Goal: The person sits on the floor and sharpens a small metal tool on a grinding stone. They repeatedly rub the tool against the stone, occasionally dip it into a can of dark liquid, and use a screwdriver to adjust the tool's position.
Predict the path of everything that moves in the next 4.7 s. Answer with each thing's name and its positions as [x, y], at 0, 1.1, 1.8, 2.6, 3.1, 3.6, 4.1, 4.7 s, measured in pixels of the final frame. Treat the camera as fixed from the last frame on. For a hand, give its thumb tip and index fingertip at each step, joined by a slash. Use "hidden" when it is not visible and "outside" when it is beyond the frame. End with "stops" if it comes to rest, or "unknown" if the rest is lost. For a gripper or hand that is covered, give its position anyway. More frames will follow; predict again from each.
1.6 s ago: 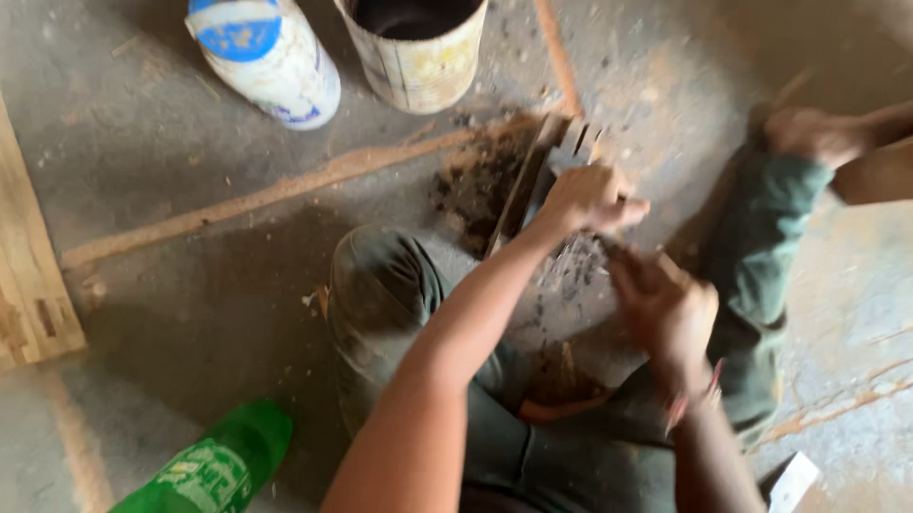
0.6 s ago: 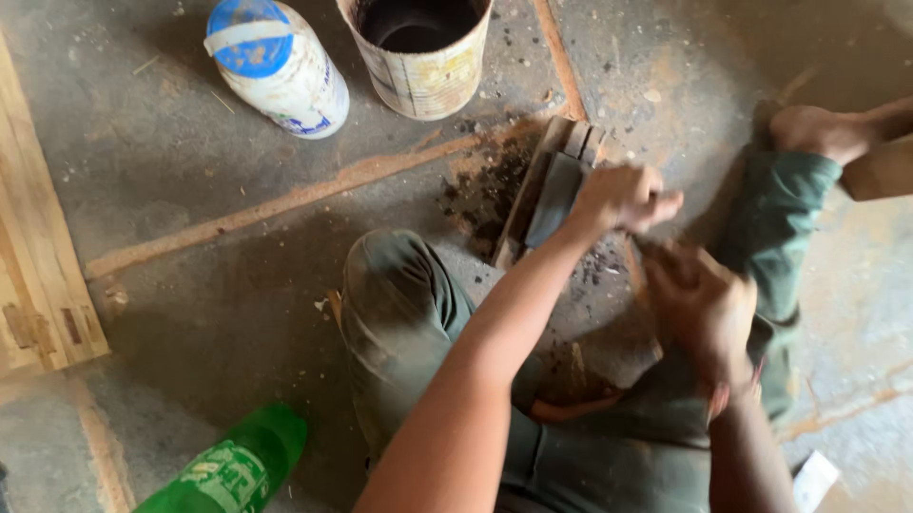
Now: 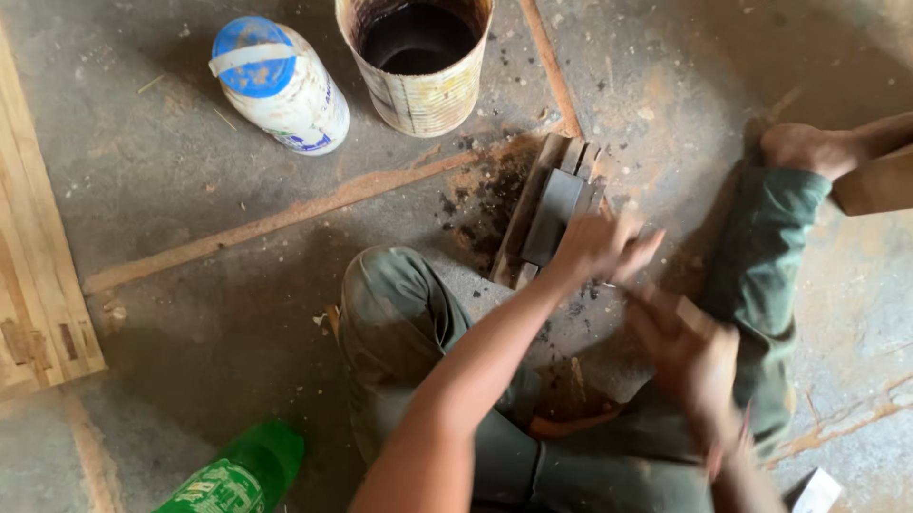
narrow chisel with wooden handle and blue mark: [622, 285] [582, 338] [603, 230] [600, 303] [616, 296] [616, 293] [617, 278] [627, 240]
left hand: [666, 238]/[630, 265] [620, 287]/[589, 305] [647, 197]/[610, 214] [619, 270]/[588, 284] [648, 268]/[611, 277] [655, 257]/[615, 273] [653, 237]/[615, 256] [665, 201]/[623, 219]
right hand: [634, 312]/[641, 296] [591, 360]/[604, 343] [620, 264]/[628, 254] [598, 329]/[605, 321] [630, 331]/[626, 315] [634, 329]/[633, 318] [632, 302]/[629, 289] [652, 274]/[658, 263]

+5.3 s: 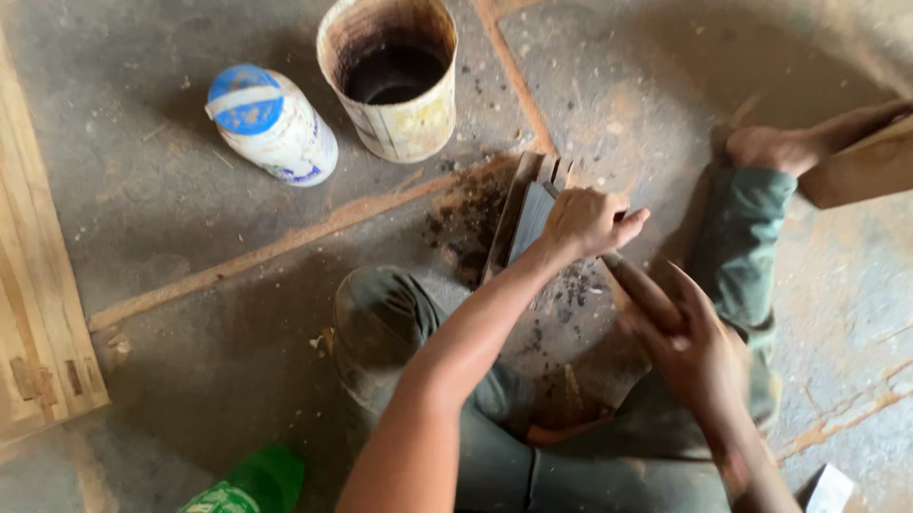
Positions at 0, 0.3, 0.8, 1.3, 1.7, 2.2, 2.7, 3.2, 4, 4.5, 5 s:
narrow chisel with wooden handle and blue mark: [606, 255] [575, 303] [578, 300] [578, 302] [571, 297] [585, 285] [575, 287] [572, 289] [568, 291] [575, 281] [580, 278]
left hand: [638, 219]/[604, 234] [624, 270]/[593, 277] [627, 272]/[593, 280] [626, 271]/[592, 275] [633, 283]/[603, 281] [590, 216]/[568, 177] [577, 206]/[563, 180] [575, 207]/[565, 183] [551, 155]/[541, 141] [377, 58]/[376, 54] [392, 64]/[393, 59]
right hand: [635, 323]/[676, 276] [633, 365]/[672, 317] [648, 380]/[689, 332] [639, 428]/[681, 380] [553, 329]/[559, 329] [559, 318]/[560, 322] [552, 321]/[556, 327] [550, 323]/[554, 329] [551, 324]/[555, 327] [560, 314]/[563, 320] [566, 313]/[570, 322]

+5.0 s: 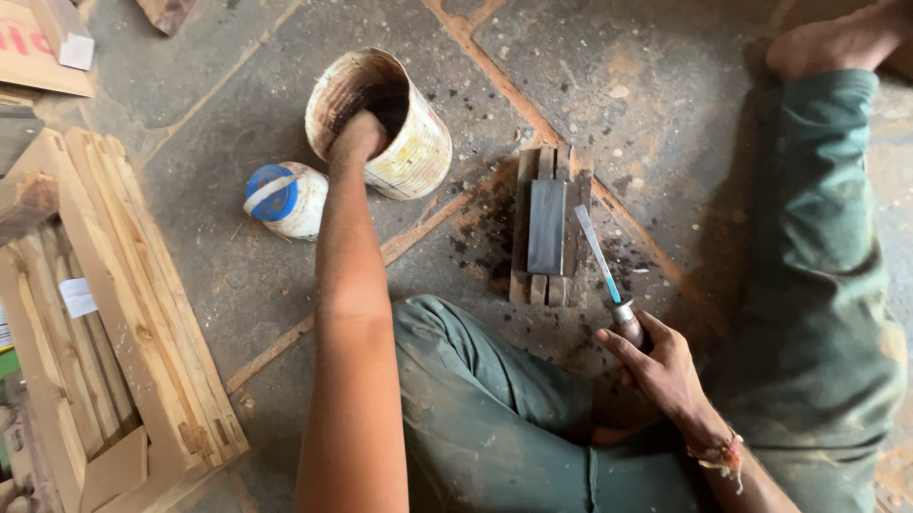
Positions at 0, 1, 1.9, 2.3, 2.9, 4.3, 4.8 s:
narrow chisel with wooden handle and blue mark: [613, 291] [642, 281] [643, 282] [629, 289] [616, 298] [625, 282] [624, 279]
left hand: [387, 135]/[388, 130] [567, 189]/[532, 174] [566, 287]/[523, 258] [575, 277]/[526, 248] [589, 296]/[566, 235] [576, 285]/[579, 215] [566, 276]/[563, 222]
right hand: [602, 335]/[616, 342] [626, 324]/[636, 337] [652, 318]/[638, 327] [631, 328]/[653, 321] [622, 325]/[644, 315] [602, 273]/[588, 230] [586, 273]/[583, 217]

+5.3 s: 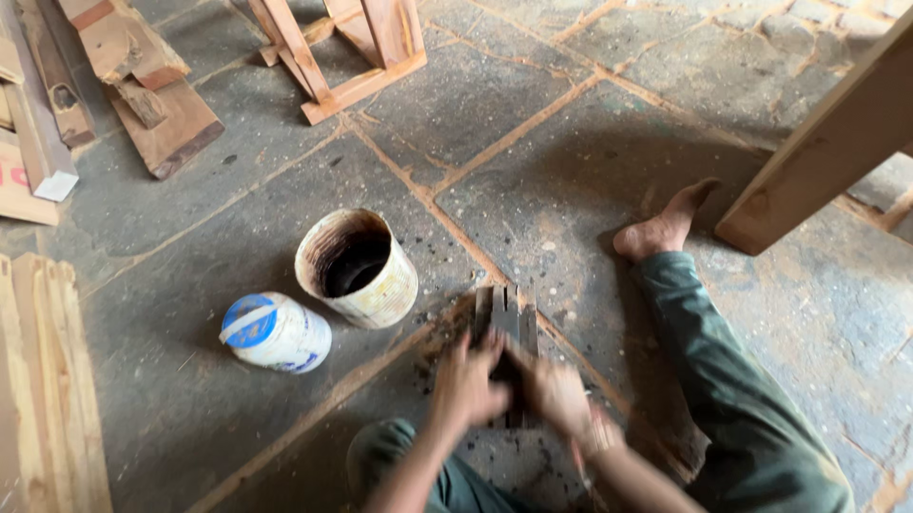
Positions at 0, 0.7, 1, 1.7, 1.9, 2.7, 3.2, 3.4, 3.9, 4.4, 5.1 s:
narrow chisel with wooden handle and blue mark: [544, 386] [549, 421] [549, 407] [541, 415] [544, 358] [559, 389] [562, 396] [560, 348] [564, 349] [565, 363] [583, 429]
left hand: [497, 393]/[496, 335] [499, 427]/[494, 372] [496, 412]/[491, 360] [491, 421]/[485, 369] [495, 365]/[481, 320] [505, 395]/[503, 333] [509, 403]/[508, 351] [504, 350]/[513, 306] [514, 352]/[507, 299] [503, 380]/[493, 328] [527, 437]/[520, 367]
right hand: [522, 378]/[509, 334] [529, 416]/[512, 369] [515, 398]/[511, 350] [520, 418]/[504, 362] [517, 356]/[500, 313] [536, 382]/[517, 338] [545, 391]/[524, 347] [541, 340]/[524, 301] [539, 339]/[516, 304] [529, 371]/[513, 327] [554, 420]/[529, 368]

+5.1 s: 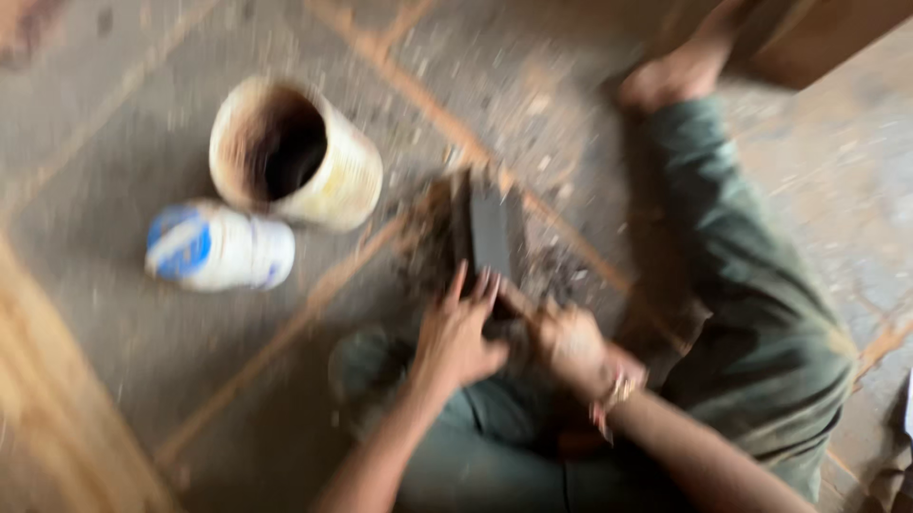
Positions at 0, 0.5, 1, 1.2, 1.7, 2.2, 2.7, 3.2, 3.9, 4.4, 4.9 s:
narrow chisel with wooden handle and blue mark: [562, 335] [553, 315] [553, 321] [539, 231] [530, 232] [526, 230] [544, 235] [538, 235] [556, 321] stops
left hand: [503, 347]/[493, 275] [502, 325]/[481, 257] [497, 329]/[488, 263] [475, 239]/[477, 182] [455, 238]/[472, 189] [456, 243]/[458, 194] [479, 252]/[462, 208] [482, 247]/[466, 195] [500, 339]/[481, 271] [501, 339]/[484, 270] [498, 337]/[485, 264]
right hand: [531, 325]/[504, 275] [530, 299]/[494, 260] [526, 306]/[507, 262] [516, 221]/[497, 180] [512, 222]/[487, 179] [500, 215]/[477, 182] [499, 231]/[478, 202] [503, 227]/[479, 196] [528, 300]/[496, 265] [532, 304]/[493, 267] [533, 310]/[500, 267]

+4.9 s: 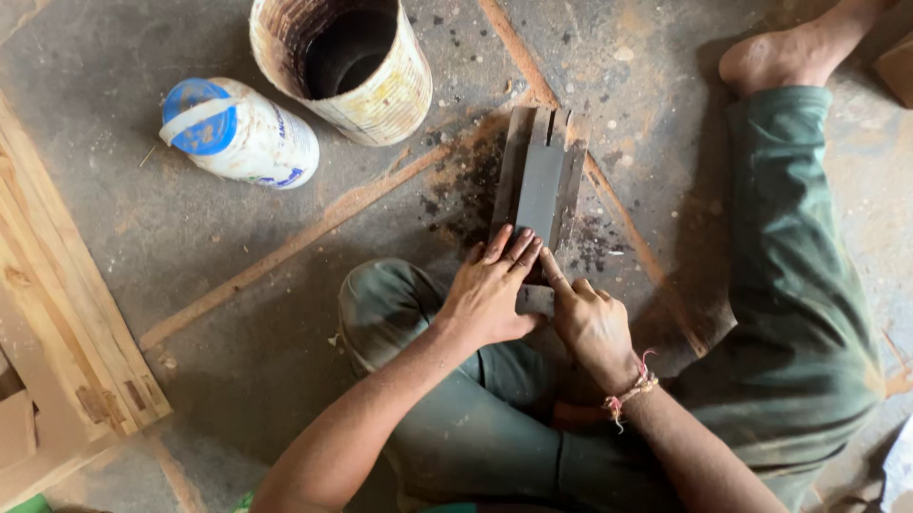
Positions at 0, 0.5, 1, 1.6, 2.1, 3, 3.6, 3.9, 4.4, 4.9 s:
narrow chisel with wooden handle and blue mark: [586, 313] [581, 316] [583, 310] [605, 267] [574, 319] [574, 301] [579, 292] [582, 291] [589, 286] [597, 269]
left hand: [524, 309]/[532, 230] [512, 309]/[521, 236] [518, 302]/[525, 226] [567, 209]/[556, 180] [575, 242]/[578, 229] [555, 220]/[552, 211] [552, 216]/[546, 197] [555, 217]/[552, 194] [519, 170]/[507, 146] [358, 51]/[357, 42]
right hand: [566, 290]/[549, 237] [565, 288]/[543, 238] [564, 280]/[545, 229] [615, 237]/[599, 242] [591, 280]/[569, 301] [550, 349]/[558, 328] [564, 340]/[576, 337] [567, 340]/[576, 336] [572, 337]/[584, 337] [582, 324]/[595, 326]

